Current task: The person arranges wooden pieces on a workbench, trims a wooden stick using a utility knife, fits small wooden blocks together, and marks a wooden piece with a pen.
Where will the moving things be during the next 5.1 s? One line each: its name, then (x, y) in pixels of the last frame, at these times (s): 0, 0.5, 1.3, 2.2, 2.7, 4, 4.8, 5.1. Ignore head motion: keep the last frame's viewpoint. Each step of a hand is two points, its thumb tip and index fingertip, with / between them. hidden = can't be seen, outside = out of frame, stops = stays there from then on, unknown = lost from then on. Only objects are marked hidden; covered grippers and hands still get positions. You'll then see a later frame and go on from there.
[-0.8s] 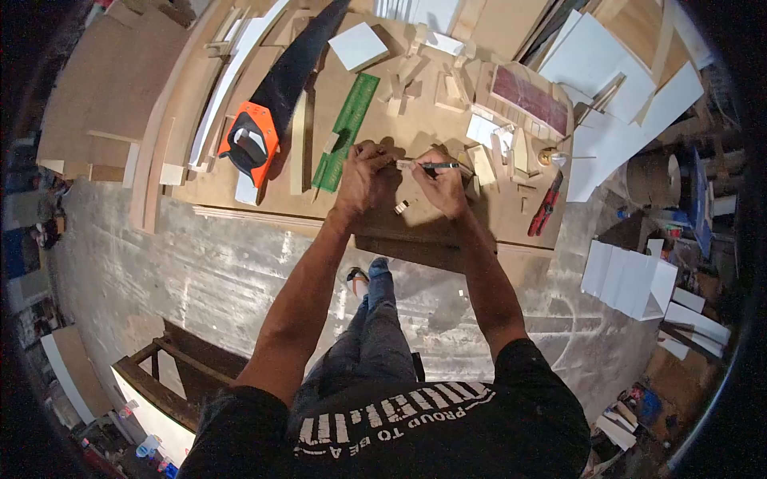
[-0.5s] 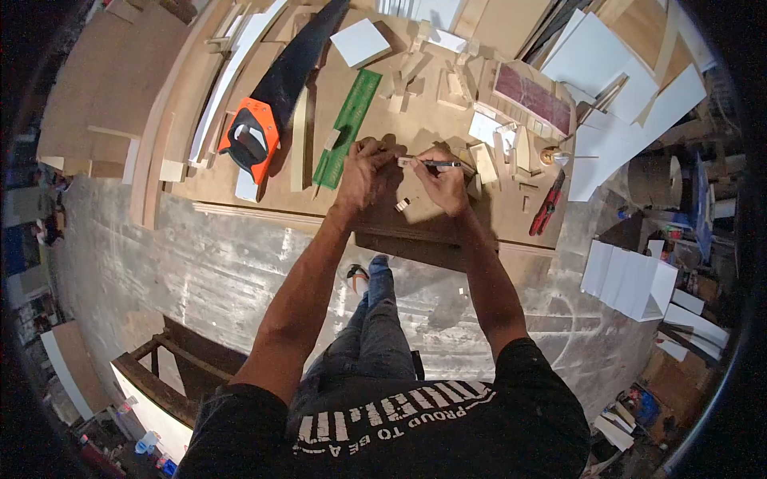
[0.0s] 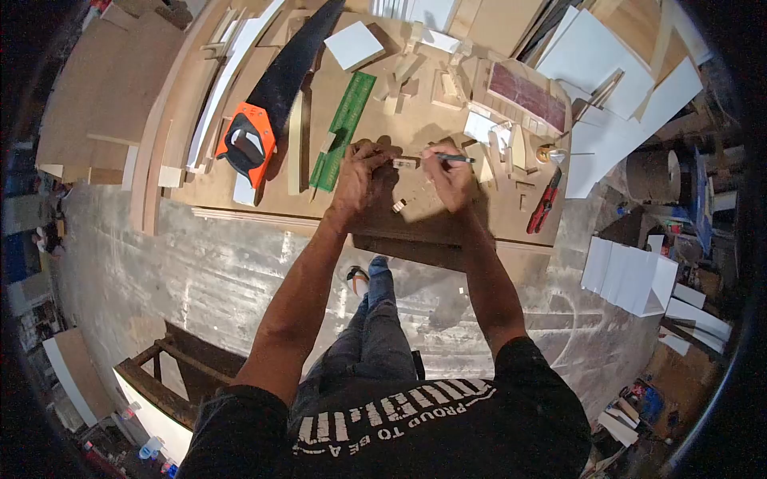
black and silver pen: (452, 158) (442, 164) (443, 163) (411, 202) (430, 193) (397, 156) stops
small marked wooden piece: (405, 163) (405, 163) (405, 163) (392, 164) (393, 167) (367, 163) stops
left hand: (392, 176)/(400, 155) (390, 177)/(398, 151) (388, 175)/(399, 153) (369, 183)/(374, 154) (364, 180)/(373, 154) (364, 177)/(363, 147) stops
right hand: (425, 157)/(426, 158) (417, 164)/(423, 166) (419, 163)/(424, 164) (406, 191)/(399, 174) (422, 183)/(423, 168) (374, 160)/(378, 160) (377, 165)/(380, 167) (375, 164)/(379, 166)

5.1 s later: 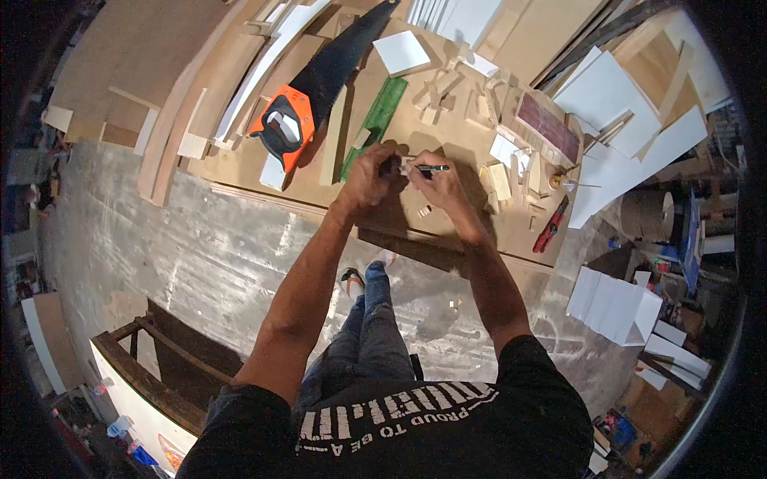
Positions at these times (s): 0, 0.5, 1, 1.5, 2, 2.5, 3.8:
black and silver pen: (429, 168) (429, 165) (441, 168) (438, 168) (438, 167) (439, 168) (474, 161)
right hand: (410, 168)/(413, 171) (412, 170)/(413, 171) (423, 169)/(425, 164) (419, 173)/(420, 169) (419, 171)/(418, 169) (418, 168)/(418, 167) (441, 157)/(438, 160)

